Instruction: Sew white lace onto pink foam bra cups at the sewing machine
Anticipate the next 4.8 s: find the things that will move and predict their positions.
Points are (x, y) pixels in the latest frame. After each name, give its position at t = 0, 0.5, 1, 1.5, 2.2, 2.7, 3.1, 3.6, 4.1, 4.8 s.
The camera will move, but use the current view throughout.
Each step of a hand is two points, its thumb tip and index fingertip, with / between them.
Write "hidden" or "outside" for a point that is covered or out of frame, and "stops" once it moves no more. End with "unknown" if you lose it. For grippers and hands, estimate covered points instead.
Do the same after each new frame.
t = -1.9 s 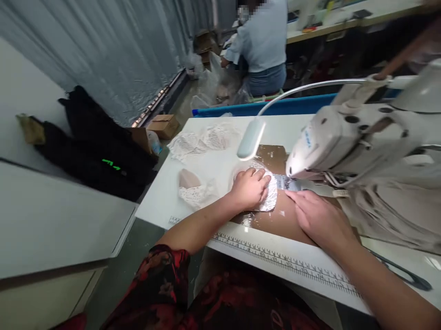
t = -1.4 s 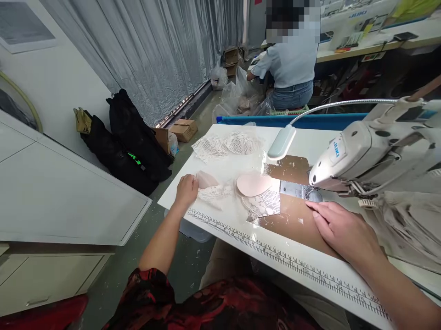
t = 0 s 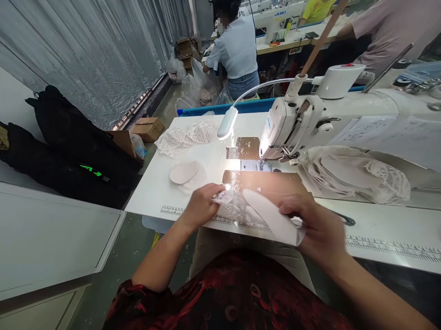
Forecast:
pink foam bra cup with white lace: (260, 214) (255, 229) (248, 217) (255, 227) (260, 229) (261, 229) (218, 169) (244, 172) (244, 173) (242, 168)
left hand: (225, 199)/(232, 195) (241, 224)/(244, 196) (225, 199)/(236, 206) (253, 228)/(251, 216) (258, 211)/(257, 217) (265, 207)/(258, 214) (214, 154)/(210, 164) (263, 185)/(258, 190) (262, 176)/(263, 173) (259, 171)/(262, 165)
right hand: (272, 218)/(275, 217) (253, 230)/(252, 224) (268, 206)/(260, 215) (253, 214)/(256, 220) (260, 207)/(259, 210) (264, 202)/(266, 210) (287, 191)/(284, 192) (274, 183)/(265, 187) (275, 183)/(263, 179) (276, 184)/(262, 177)

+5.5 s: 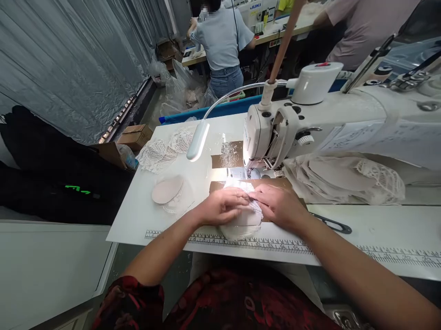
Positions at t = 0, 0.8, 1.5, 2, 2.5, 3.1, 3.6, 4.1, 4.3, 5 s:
pink foam bra cup with white lace: (240, 212) (241, 211) (250, 215) (239, 205) (234, 197) (233, 195) stops
left hand: (238, 209)/(251, 206) (232, 189)/(224, 189) (251, 202)/(253, 188) (240, 192)/(249, 180) (241, 192)/(249, 186) (248, 195)/(243, 199) (245, 198)/(247, 198) (244, 205)/(254, 200) (243, 204)/(253, 200) (243, 205)/(254, 195)
right hand: (259, 200)/(247, 198) (261, 201)/(251, 201) (266, 195)/(253, 189) (262, 191)/(253, 185) (263, 189)/(257, 194) (266, 190)/(258, 195) (276, 212)/(258, 206) (275, 211)/(257, 206) (273, 210)/(257, 206) (273, 207)/(258, 202)

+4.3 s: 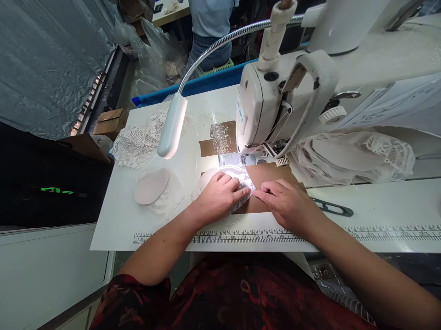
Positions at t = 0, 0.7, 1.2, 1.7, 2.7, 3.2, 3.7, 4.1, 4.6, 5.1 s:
pink foam bra cup with white lace: (226, 187) (226, 185) (224, 183) (221, 168) (217, 158) (229, 186) (228, 188) (226, 184) (224, 173) (222, 167)
left hand: (238, 195)/(249, 190) (238, 196)/(249, 184) (236, 191)/(247, 180) (233, 175)/(242, 169) (230, 167)/(240, 159) (235, 177)/(232, 180) (238, 181)/(244, 172) (234, 180)/(243, 169) (234, 179)/(243, 169) (237, 174)/(242, 165)
right hand: (271, 199)/(253, 195) (271, 195)/(254, 191) (267, 191)/(254, 191) (259, 179)/(248, 178) (259, 175)/(243, 169) (261, 175)/(247, 174) (259, 177)/(244, 174) (257, 177)/(245, 173) (258, 175)/(245, 172) (257, 174)/(243, 168)

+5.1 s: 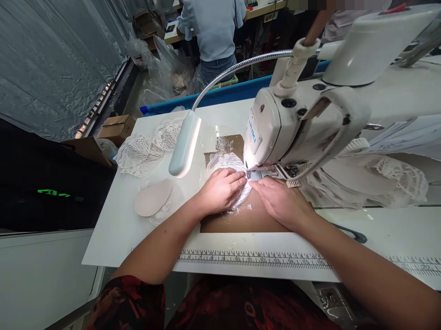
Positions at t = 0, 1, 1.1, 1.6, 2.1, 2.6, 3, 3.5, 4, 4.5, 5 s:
left hand: (243, 189)/(248, 181) (240, 192)/(247, 187) (239, 192)/(247, 187) (234, 191)/(247, 186) (240, 192)/(246, 187) (240, 193)/(247, 188) (242, 194)/(251, 188) (240, 197)/(249, 189) (243, 198)/(248, 186) (241, 193)/(243, 196) (242, 190)/(238, 192)
right hand: (263, 191)/(248, 183) (262, 195)/(245, 186) (263, 193)/(246, 185) (266, 193)/(248, 186) (263, 195)/(245, 188) (263, 194)/(246, 189) (262, 195)/(248, 188) (265, 196)/(253, 190) (265, 189)/(255, 185) (253, 192)/(247, 189) (253, 189)/(250, 194)

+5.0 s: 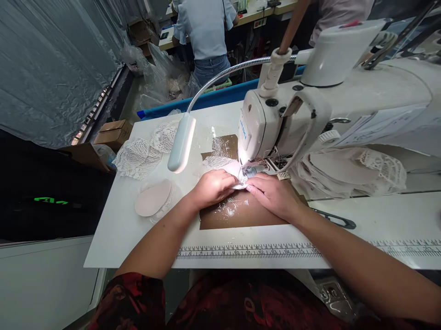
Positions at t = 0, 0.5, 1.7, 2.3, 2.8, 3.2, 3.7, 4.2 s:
pink foam bra cup with white lace: (223, 175) (225, 175) (226, 173) (224, 171) (224, 170) (220, 172) (215, 172) (215, 176)
left hand: (238, 187)/(235, 189) (239, 198)/(237, 192) (241, 192)/(245, 184) (240, 185)/(242, 177) (233, 189)/(244, 184) (235, 180)/(234, 184) (233, 172)/(228, 184) (235, 194)/(236, 186)
right hand: (249, 185)/(247, 190) (249, 194)/(246, 198) (256, 194)/(247, 192) (260, 186)/(248, 179) (259, 184)/(251, 179) (254, 185)/(248, 182) (240, 184)/(243, 177) (249, 188)/(248, 189)

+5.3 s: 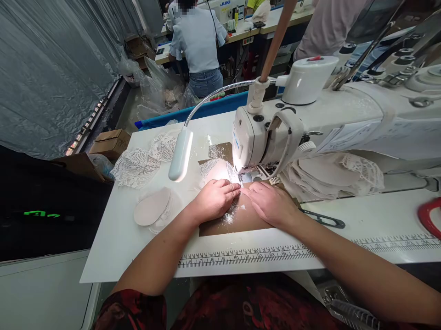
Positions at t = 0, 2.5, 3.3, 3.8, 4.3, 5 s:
pink foam bra cup with white lace: (156, 209) (156, 209) (240, 224) (239, 216) (240, 218) (230, 210)
pink foam bra cup with white lace: (220, 177) (198, 168) stops
left hand: (234, 197)/(241, 192) outside/(215, 300) (233, 220)/(233, 208) (236, 187)/(235, 191) (243, 202)/(243, 194) (236, 196)/(239, 183)

